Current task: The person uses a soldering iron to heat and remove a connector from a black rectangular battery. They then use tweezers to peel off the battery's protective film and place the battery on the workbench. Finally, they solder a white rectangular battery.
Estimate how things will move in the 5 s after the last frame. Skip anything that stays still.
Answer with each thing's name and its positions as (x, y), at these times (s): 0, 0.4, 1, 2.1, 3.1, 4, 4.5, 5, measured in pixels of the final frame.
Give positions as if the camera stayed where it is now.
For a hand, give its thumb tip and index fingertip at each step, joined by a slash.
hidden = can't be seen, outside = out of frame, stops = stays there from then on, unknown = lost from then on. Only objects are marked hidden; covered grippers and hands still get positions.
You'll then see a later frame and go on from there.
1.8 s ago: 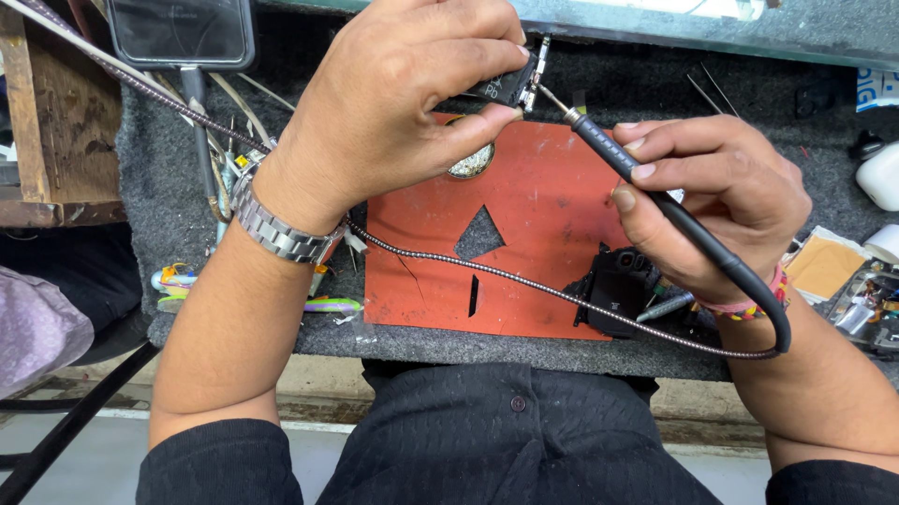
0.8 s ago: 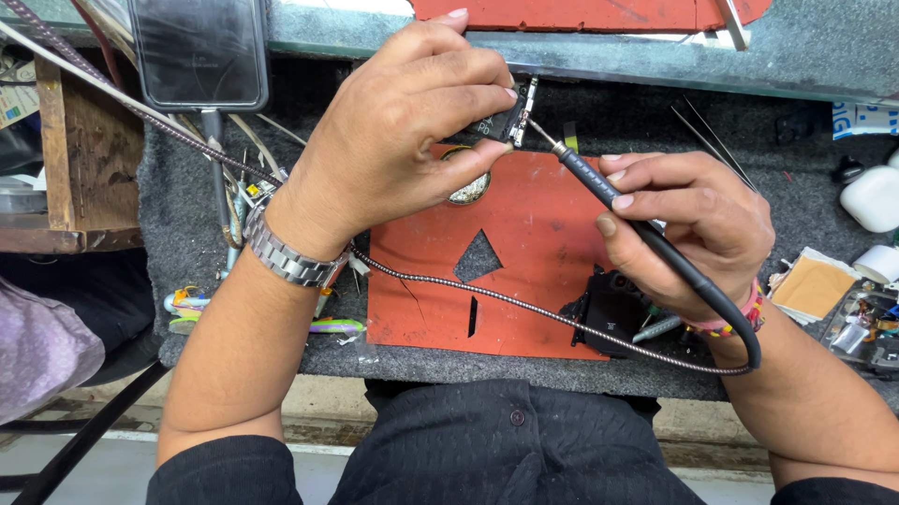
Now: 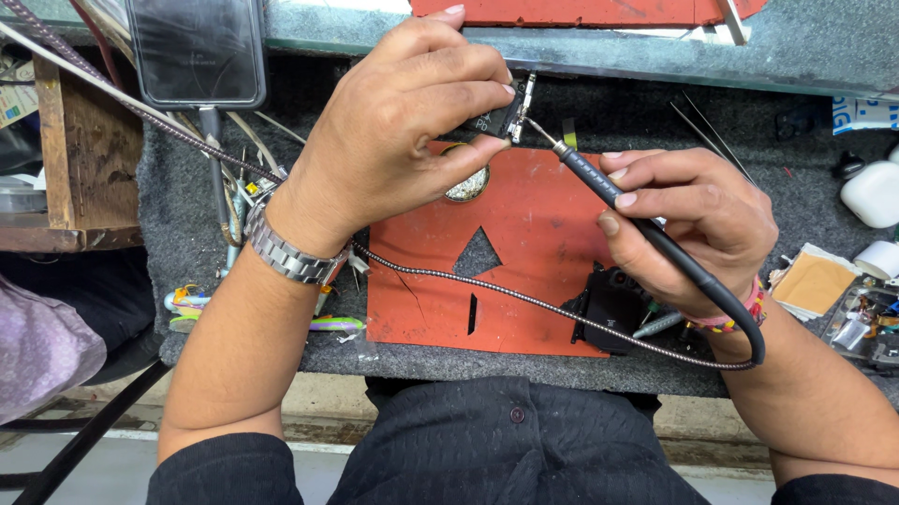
black soldering iron: (643, 227) (635, 232) (621, 239) (611, 247) stops
black rectangular battery: (489, 121) (486, 121) (477, 133) (475, 156) (476, 155) (478, 153) stops
left hand: (477, 144)/(491, 104) (479, 142)/(493, 105) (469, 153)/(485, 119) (480, 171)/(487, 139) (478, 167)/(484, 139) (480, 168)/(487, 139) stops
right hand: (602, 211)/(628, 200) (596, 220)/(624, 210) (582, 228)/(607, 218) (578, 237)/(599, 231) stops

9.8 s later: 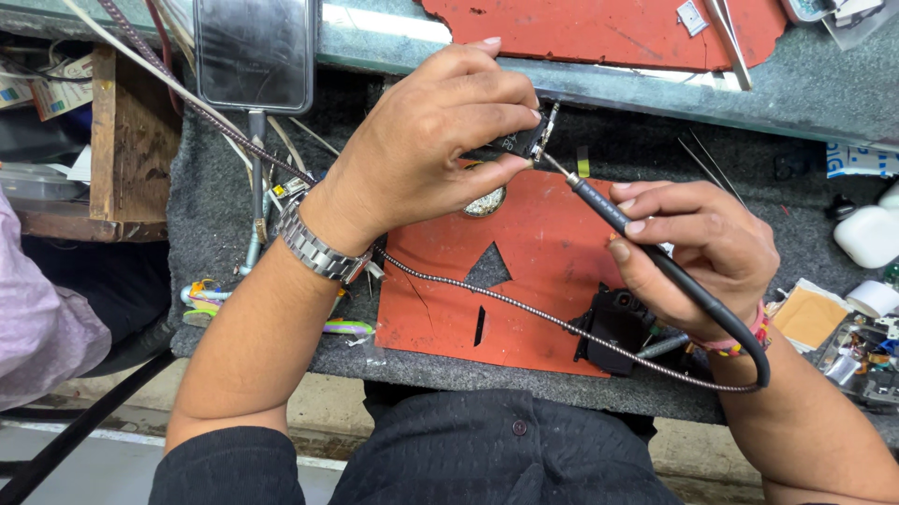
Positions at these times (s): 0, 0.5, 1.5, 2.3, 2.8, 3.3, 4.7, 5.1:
black soldering iron: (650, 250) (652, 252) (650, 254) (650, 255) (651, 257) (651, 256) (675, 235) (808, 205)
black rectangular battery: (508, 143) (510, 143) (510, 145) (512, 146) (513, 145) (513, 144) (511, 138) (592, 191)
left hand: (516, 163)/(530, 122) (516, 162)/(534, 120) (519, 165)/(533, 124) (519, 165)/(529, 128) (520, 164)/(529, 127) (518, 164)/(528, 124) (517, 165)/(528, 120) (584, 215)/(601, 168)
right hand: (613, 236)/(635, 226) (618, 240)/(638, 231) (616, 242)/(640, 233) (617, 241)/(641, 231) (618, 244)/(642, 234) (617, 239)/(640, 233) (653, 231)/(684, 217) (800, 226)/(800, 196)

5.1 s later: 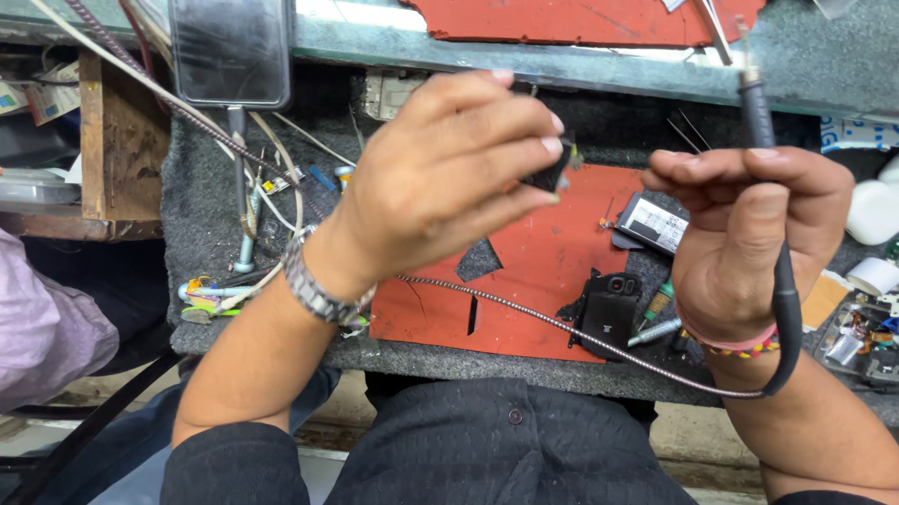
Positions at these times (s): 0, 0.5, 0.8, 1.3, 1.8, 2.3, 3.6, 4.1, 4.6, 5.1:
black soldering iron: (767, 175) (713, 238) (695, 221) (731, 194) (694, 196) (680, 200) (744, 165) (659, 178) (749, 212) (700, 233)
black rectangular battery: (541, 168) (606, 239) (592, 228) (568, 217) (549, 256) (552, 260) (542, 195) (553, 197) (546, 228) (541, 233)
left hand: (538, 194)/(544, 144) (606, 256)/(599, 217) (594, 252)/(585, 204) (562, 228)/(580, 211) (567, 217)/(592, 239) (574, 221)/(597, 248) (553, 228)/(548, 179) (554, 227)/(547, 182) (542, 259)/(549, 222) (539, 261)/(542, 228)
right hand: (758, 198)/(761, 167) (668, 273)/(695, 235) (655, 261)/(683, 221) (650, 240)/(710, 206) (633, 236)/(685, 186) (623, 229)/(666, 190) (690, 202)/(726, 179) (583, 232)/(643, 176) (657, 240)/(718, 217) (641, 249)/(687, 228)

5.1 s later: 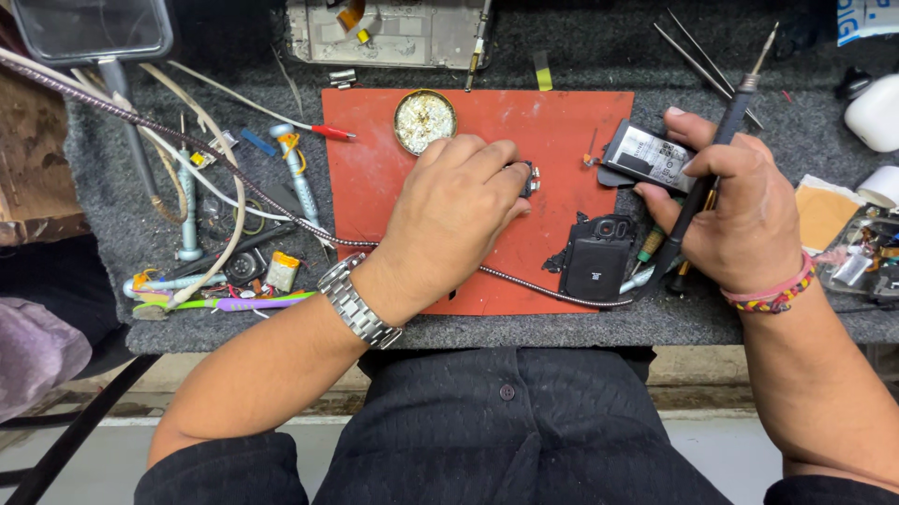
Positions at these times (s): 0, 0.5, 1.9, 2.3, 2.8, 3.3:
black soldering iron: (712, 161) (774, 165) (665, 163) (588, 163) (601, 147) (679, 142)
black rectangular battery: (523, 180) (507, 174) hidden (475, 179) stops
white-labelled rectangular battery: (653, 157) (673, 156) (550, 242) (587, 251) (613, 235) (665, 220)
left hand: (523, 214)/(523, 174) (514, 206)/(516, 187) (526, 228)/(548, 222) (556, 251)/(589, 235) (570, 246)/(596, 222) (590, 252)/(629, 223)
right hand: (641, 187)/(696, 156) (640, 200)/(744, 177) (596, 182)/(635, 135) (570, 254)/(554, 160) (571, 258)/(573, 158) (697, 244)/(636, 159)

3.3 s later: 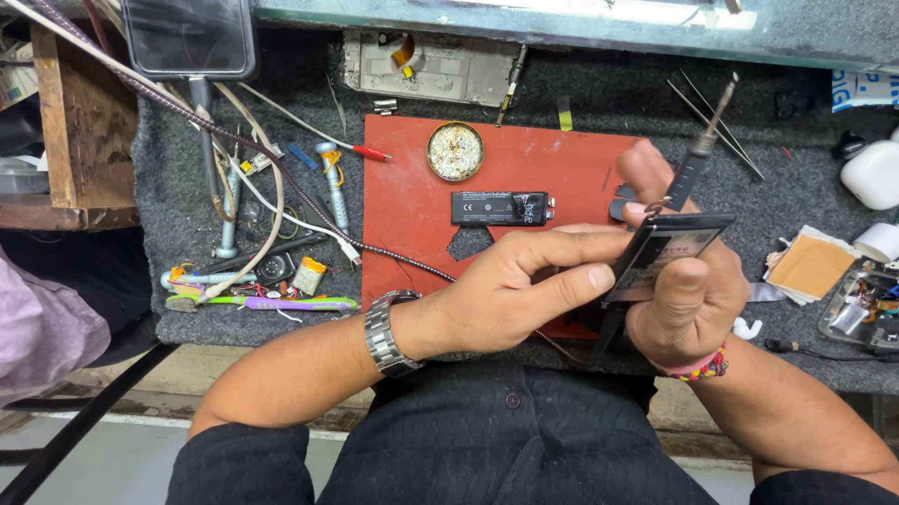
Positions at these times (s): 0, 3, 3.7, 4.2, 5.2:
white-labelled rectangular battery: (666, 257) (712, 163) (571, 241) (530, 240) (519, 224)
metal tweezers: (714, 123) (714, 123) (714, 123) (667, 140) (790, 126)
small flat dark phone cover plate: (622, 203) (622, 203) (622, 203) (622, 203) (725, 134)
right hand: (690, 277)/(642, 201) (703, 183)/(674, 185) (689, 165)/(707, 142) (677, 170)/(677, 150) (701, 158)/(729, 130)

